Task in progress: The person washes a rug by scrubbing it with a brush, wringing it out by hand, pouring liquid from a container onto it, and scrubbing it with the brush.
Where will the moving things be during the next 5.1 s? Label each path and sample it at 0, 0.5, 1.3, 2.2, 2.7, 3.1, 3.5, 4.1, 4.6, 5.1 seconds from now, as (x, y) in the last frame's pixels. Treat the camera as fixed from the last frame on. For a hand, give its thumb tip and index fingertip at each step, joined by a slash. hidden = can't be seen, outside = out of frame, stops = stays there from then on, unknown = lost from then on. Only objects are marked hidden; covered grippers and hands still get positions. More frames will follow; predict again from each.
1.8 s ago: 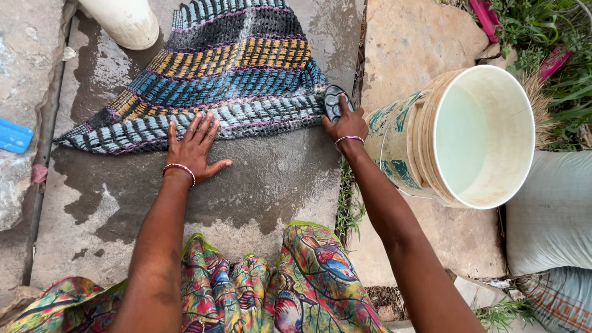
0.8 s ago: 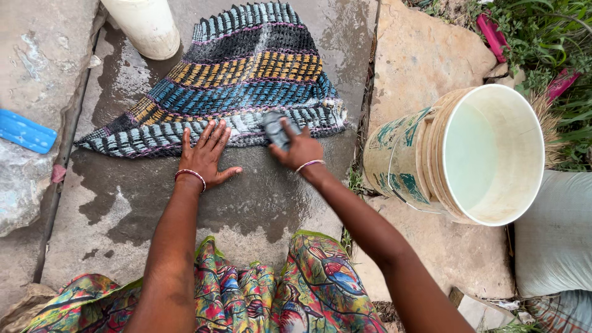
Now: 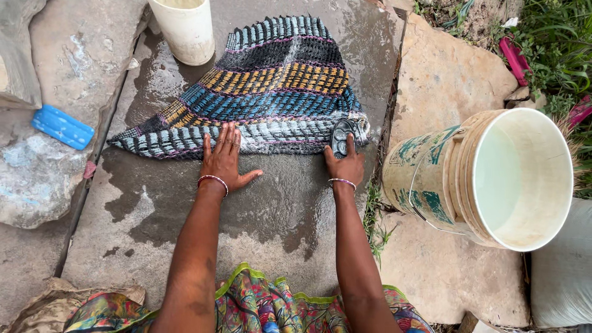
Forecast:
gray oval scrub brush: (343, 139) (334, 130) (252, 146) (352, 130) (344, 130) (269, 143) (261, 147) (253, 150) (253, 148) (276, 143)
right hand: (323, 148)/(349, 131) (318, 143)/(343, 123) (245, 168)/(263, 136) (333, 141)/(360, 126) (320, 142)/(346, 127) (266, 164)/(283, 135) (252, 171)/(271, 139) (243, 177)/(260, 142) (246, 170)/(265, 137) (264, 164)/(285, 135)

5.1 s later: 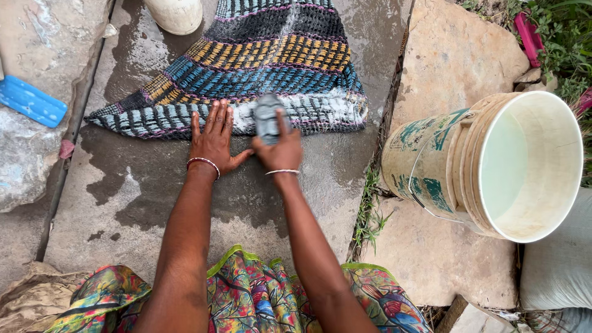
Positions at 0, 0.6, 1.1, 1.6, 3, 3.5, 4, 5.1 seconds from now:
gray oval scrub brush: (270, 118) (241, 124) (280, 115) (285, 112) (327, 110) (312, 105) (300, 110) (313, 113)
right hand: (256, 141)/(280, 109) (231, 153)/(249, 116) (270, 139)/(291, 106) (272, 135)/(297, 102) (313, 128)/(341, 104) (301, 129)/(323, 98) (291, 137)/(312, 105) (300, 138)/(324, 108)

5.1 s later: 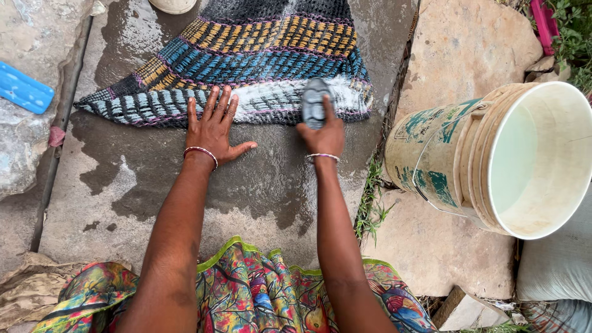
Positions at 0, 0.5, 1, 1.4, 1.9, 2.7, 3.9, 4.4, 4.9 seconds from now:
striped woven rug: (259, 56) (259, 56) (259, 56) (259, 56) (259, 56) (257, 52) (240, 100) (242, 86) (239, 86)
gray oval scrub brush: (315, 104) (277, 110) (261, 112) (262, 109) (318, 98) (333, 141) (320, 255) stops
left hand: (255, 147)/(236, 95) (253, 147)/(231, 94) (250, 144)/(234, 93) (250, 140)/(235, 91) (254, 144)/(230, 90) (274, 102)/(255, 76) (305, 63)/(304, 75) (306, 47)/(307, 69) (282, 42)/(278, 70)
right hand: (300, 128)/(326, 98) (274, 142)/(287, 103) (253, 145)/(267, 105) (249, 140)/(270, 102) (297, 119)/(328, 91) (306, 145)/(346, 136) (323, 94)/(331, 89) (295, 130)/(289, 145) (270, 140)/(274, 160)

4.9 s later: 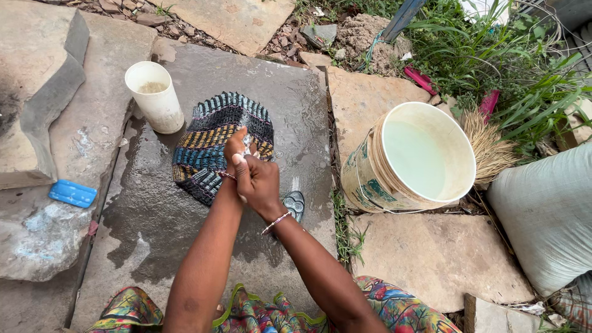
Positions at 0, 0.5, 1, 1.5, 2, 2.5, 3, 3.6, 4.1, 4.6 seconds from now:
striped woven rug: (222, 148) (219, 143) (222, 138) (231, 137) (221, 137) (220, 139) (218, 139) (237, 136) (237, 130) (232, 130)
left hand: (244, 126)/(245, 140) (257, 130)/(262, 140) (274, 123)/(271, 123) (287, 143)/(280, 143) (257, 128)/(274, 132) (255, 122)/(257, 133) (250, 126)/(254, 140) (290, 152)/(280, 141) (248, 113)/(256, 128) (232, 119)/(247, 139)
right hand: (239, 158)/(249, 177) (262, 144)/(264, 163) (279, 129)/(273, 126) (345, 105)/(331, 123) (259, 119)/(265, 141) (241, 136)/(253, 154) (249, 134)/(258, 152) (313, 128)/(315, 131) (238, 163)/(254, 166) (246, 145)/(244, 166)

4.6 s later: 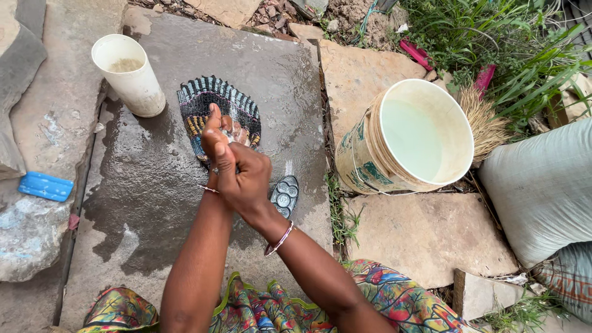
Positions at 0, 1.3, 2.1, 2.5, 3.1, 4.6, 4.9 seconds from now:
striped woven rug: (220, 118) (245, 126) (222, 128) (227, 131) (228, 132) (229, 135) (236, 137)
left hand: (220, 105)/(237, 127) (273, 145)/(267, 133) (237, 116)/(246, 127) (250, 122)/(249, 145) (254, 116)/(253, 139) (217, 98)/(228, 115) (258, 107)/(274, 117)
right hand: (236, 137)/(236, 160) (280, 124)/(293, 122) (257, 109)/(259, 132) (263, 97)/(267, 116) (266, 108)/(273, 130) (213, 154)/(221, 158) (272, 96)/(263, 104)

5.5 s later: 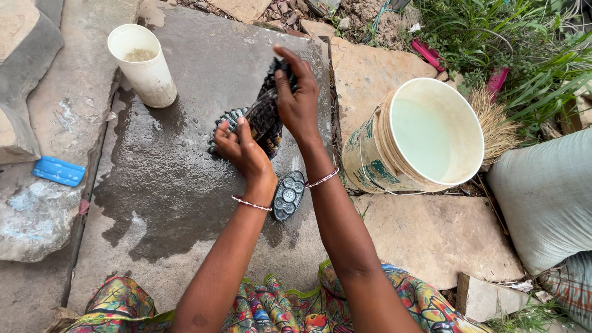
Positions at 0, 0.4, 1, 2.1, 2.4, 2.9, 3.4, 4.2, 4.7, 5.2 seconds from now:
striped woven rug: (259, 120) (250, 136) (241, 132) (253, 125) (277, 132) (261, 134) (252, 128) (241, 126) (284, 150) (292, 158)
left hand: (241, 114)/(231, 115) (201, 106)/(250, 108) (261, 121)/(248, 116) (266, 121)/(264, 110) (285, 131)/(288, 118) (225, 98)/(265, 112) (251, 129)/(238, 124) (236, 114)/(226, 101) (305, 165)/(299, 138) (301, 160)/(292, 156)
right hand: (267, 77)/(268, 61) (266, 110)/(261, 107) (279, 108)/(281, 131) (269, 107)/(275, 104) (279, 119)/(281, 108) (263, 156)/(255, 123) (272, 103)/(278, 112) (266, 126)/(255, 125) (297, 102)/(299, 79) (324, 84)/(305, 102)

